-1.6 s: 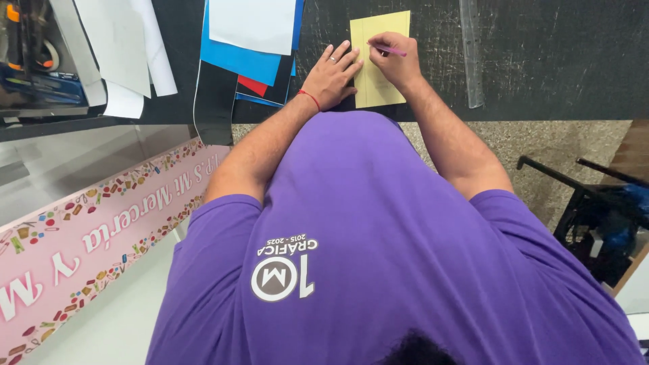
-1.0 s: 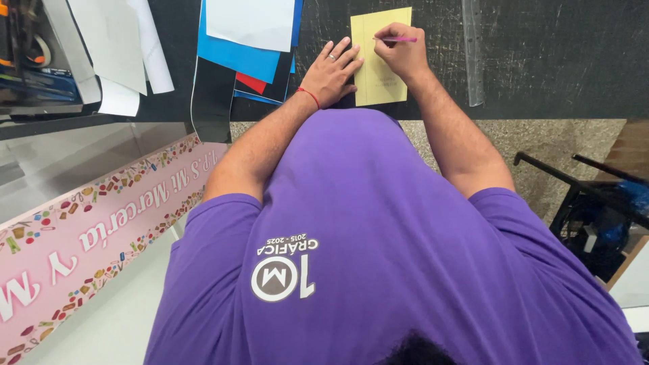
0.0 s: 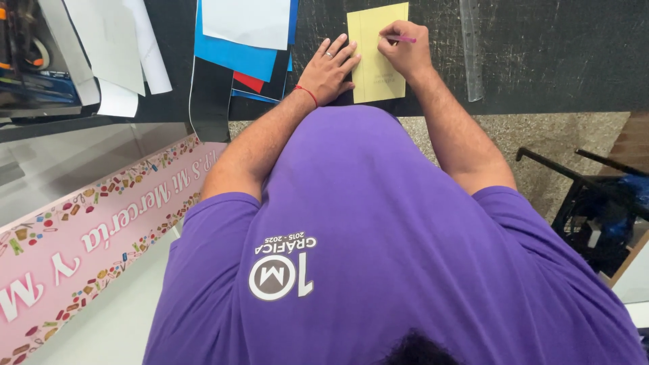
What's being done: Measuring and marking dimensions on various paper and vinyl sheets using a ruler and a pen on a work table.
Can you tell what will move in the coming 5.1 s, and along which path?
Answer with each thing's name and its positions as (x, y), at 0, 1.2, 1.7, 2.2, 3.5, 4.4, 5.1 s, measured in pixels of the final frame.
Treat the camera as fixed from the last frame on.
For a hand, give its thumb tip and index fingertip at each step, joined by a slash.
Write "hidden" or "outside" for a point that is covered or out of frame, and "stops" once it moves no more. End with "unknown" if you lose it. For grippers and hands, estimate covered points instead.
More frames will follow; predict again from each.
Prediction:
pink pen: (400, 39) (455, 78) (325, 51) (380, 39) (470, 46) (443, 25) (443, 25)
yellow sheet: (378, 54) (370, 60) (101, 62) (101, 46) stops
clear plastic ruler: (471, 47) (471, 47) (471, 47) (471, 47) (448, 19) (420, 11) (419, 11)
white sheet: (245, 18) (245, 18) (263, 22) (309, 2) (378, 32) stops
left hand: (353, 86)/(360, 55) (339, 42)/(338, 34) (129, 83)/(123, 83) (240, 64)/(214, 52) (350, 78)/(356, 54) stops
right hand: (383, 37)/(379, 33) (434, 62)/(432, 59) (306, 55)/(309, 32) (351, 23)/(367, 30) (444, 46)/(467, 33) (433, 23)/(440, 8) (434, 23)/(442, 10)

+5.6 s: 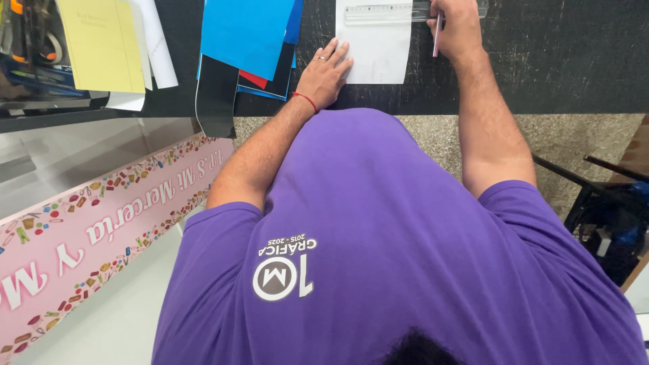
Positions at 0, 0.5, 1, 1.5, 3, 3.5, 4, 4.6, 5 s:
pink pen: (438, 28) (439, 28) (418, 75) (415, 76) (417, 73) (422, 72) (404, 59) (381, 43) (388, 40)
clear plastic ruler: (414, 13) (414, 12) (395, 38) (396, 39) (395, 37) (408, 42) (451, 26) stops
white sheet: (373, 39) (373, 37) (368, 32) (369, 33) (368, 32) (368, 31) (381, 52) stops
left hand: (344, 80)/(352, 60) (344, 81)/(352, 60) (354, 84)/(362, 57) (353, 84)/(363, 57) (352, 84)/(362, 57) (351, 85)/(361, 58) (351, 92)/(358, 80) (344, 100)/(360, 80) (343, 100)/(360, 79)
right hand: (433, 23)/(436, 15) (432, 24)/(438, 15) (403, 69)/(418, 65) (401, 71)/(414, 69) (402, 69)/(416, 65) (410, 63)/(423, 61) (393, 49)/(391, 41) (366, 40)/(367, 40) (374, 35)/(376, 36)

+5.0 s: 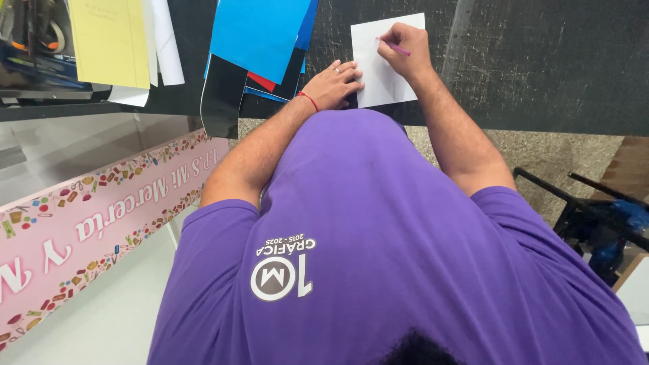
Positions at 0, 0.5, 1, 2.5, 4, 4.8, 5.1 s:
pink pen: (394, 48) (401, 46) (411, 47) hidden (460, 49) (480, 66) (453, 63)
clear plastic ruler: (458, 41) (458, 41) (458, 41) (458, 41) (446, 61) (467, 51) (434, 53)
white sheet: (388, 61) (386, 60) (385, 60) (101, 66) (142, 32) stops
light blue vinyl sheet with white backing: (257, 34) (257, 34) (257, 34) (262, 26) (383, 61) stops
left hand: (346, 104)/(364, 84) (344, 104)/(362, 85) (349, 102)/(361, 86) (160, 72)/(167, 86) (351, 59)/(348, 47) (346, 99)/(335, 53) (346, 102)/(348, 58)
right hand: (381, 42)/(383, 43) (391, 41)/(391, 43) (401, 41)/(404, 46) (285, 81)/(287, 49) (443, 32)/(456, 28) (469, 63)/(477, 54) (433, 69)/(446, 54)

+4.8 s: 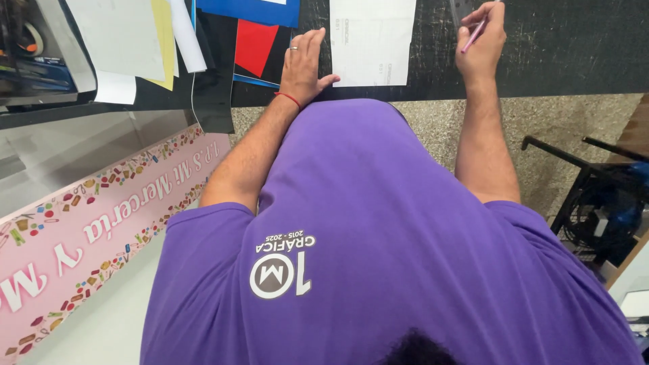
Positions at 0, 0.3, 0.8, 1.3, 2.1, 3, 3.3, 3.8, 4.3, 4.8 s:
pink pen: (477, 31) (448, 31) (433, 13) (432, 12) (433, 14) (421, 35) (422, 35) (435, 31) (453, 38) (368, 34)
clear plastic ruler: (462, 15) (428, 21) (409, 2) (409, 4) (410, 4) (394, 6) (392, 5) (427, 11) (474, 19) (474, 19)
light blue vinyl sheet with white backing: (371, 36) (370, 35) (370, 33) (369, 34) (370, 34) (369, 4) (369, 3) (370, 3) (375, 30) (374, 31)
left hand: (338, 80)/(322, 31) (338, 83)/(337, 36) (337, 82)/(335, 35) (337, 82)/(334, 36) (337, 83)/(335, 36) (357, 60)/(350, 19) (357, 60)/(350, 19) (357, 61)/(351, 21) (347, 80)/(348, 41) (345, 82)/(348, 41)
right hand: (465, 29)/(473, 18) (427, 39)/(440, 21) (423, 15)/(428, 1) (421, 16)/(428, 2) (423, 17)/(429, 5) (406, 41)/(416, 34) (407, 40)/(417, 32) (419, 33)/(430, 28) (444, 12)/(434, 15) (353, 32)/(352, 28)

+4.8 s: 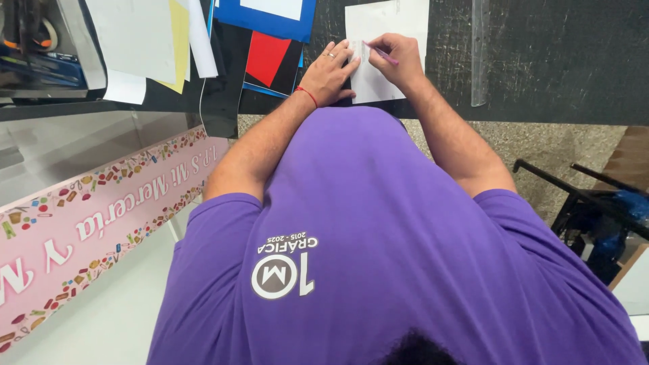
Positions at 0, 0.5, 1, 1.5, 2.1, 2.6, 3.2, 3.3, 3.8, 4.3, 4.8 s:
pink pen: (381, 53) (386, 49) (393, 51) (400, 45) (439, 48) (413, 31) outside (309, 11) (416, 32) (486, 72) (494, 53)
clear plastic ruler: (480, 51) (480, 51) (480, 51) (480, 51) (480, 51) (480, 51) (480, 51) (480, 51) (480, 51) (477, 39) (461, 27)
light blue vinyl sheet with white backing: (386, 50) (388, 51) (387, 53) (386, 51) (386, 45) (214, 26) (145, 59) (140, 53) (131, 29) stops
narrow white sheet: (272, 7) (272, 7) (272, 7) (272, 7) (272, 7) (272, 7) outside outside outside (371, 39) (378, 47)
rolled white sheet: (202, 39) (202, 39) (202, 39) (202, 39) (202, 39) (202, 39) (202, 39) (202, 39) (199, 18) (194, 28) (194, 28)
left hand: (354, 96)/(360, 58) (356, 98)/(360, 59) (355, 97)/(360, 60) (354, 97)/(359, 59) (356, 59)/outside (211, 36)/(197, 41) (214, 73)/(169, 45) (204, 61)/(161, 41) (224, 38)/(204, 18) (361, 88)/(361, 63) (351, 89)/(356, 62)
right hand: (367, 49)/(366, 46) (374, 46)/(371, 44) (384, 46)/(383, 46) (391, 39)/(393, 45) (429, 42)/(426, 40) (394, 25)/(394, 28) (304, 34)/(305, 9) (307, 29)/(307, 16) (390, 27)/(409, 27) (456, 70)/(472, 65) (480, 68)/(487, 54)

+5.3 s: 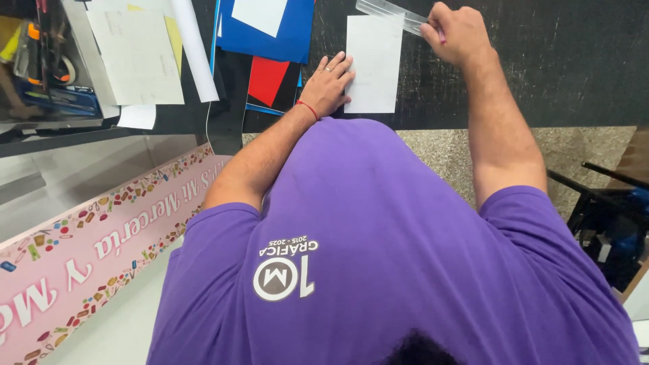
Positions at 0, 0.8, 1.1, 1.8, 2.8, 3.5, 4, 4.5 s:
pink pen: (441, 34) (428, 29) (425, 31) (428, 28) (410, 72) (383, 64) (380, 59) (389, 56)
clear plastic ruler: (406, 18) (416, 35) (416, 34) (419, 33) (383, 50) (440, 49) stops
narrow white sheet: (372, 64) (372, 64) (373, 64) (373, 63) (367, 48) (367, 67) stops
right hand: (424, 29)/(437, 28) (415, 38)/(428, 33) (415, 37)/(427, 30) (420, 38)/(428, 29) (390, 81)/(400, 64) (368, 61)/(369, 58) (368, 59)/(365, 56) (376, 56)/(374, 55)

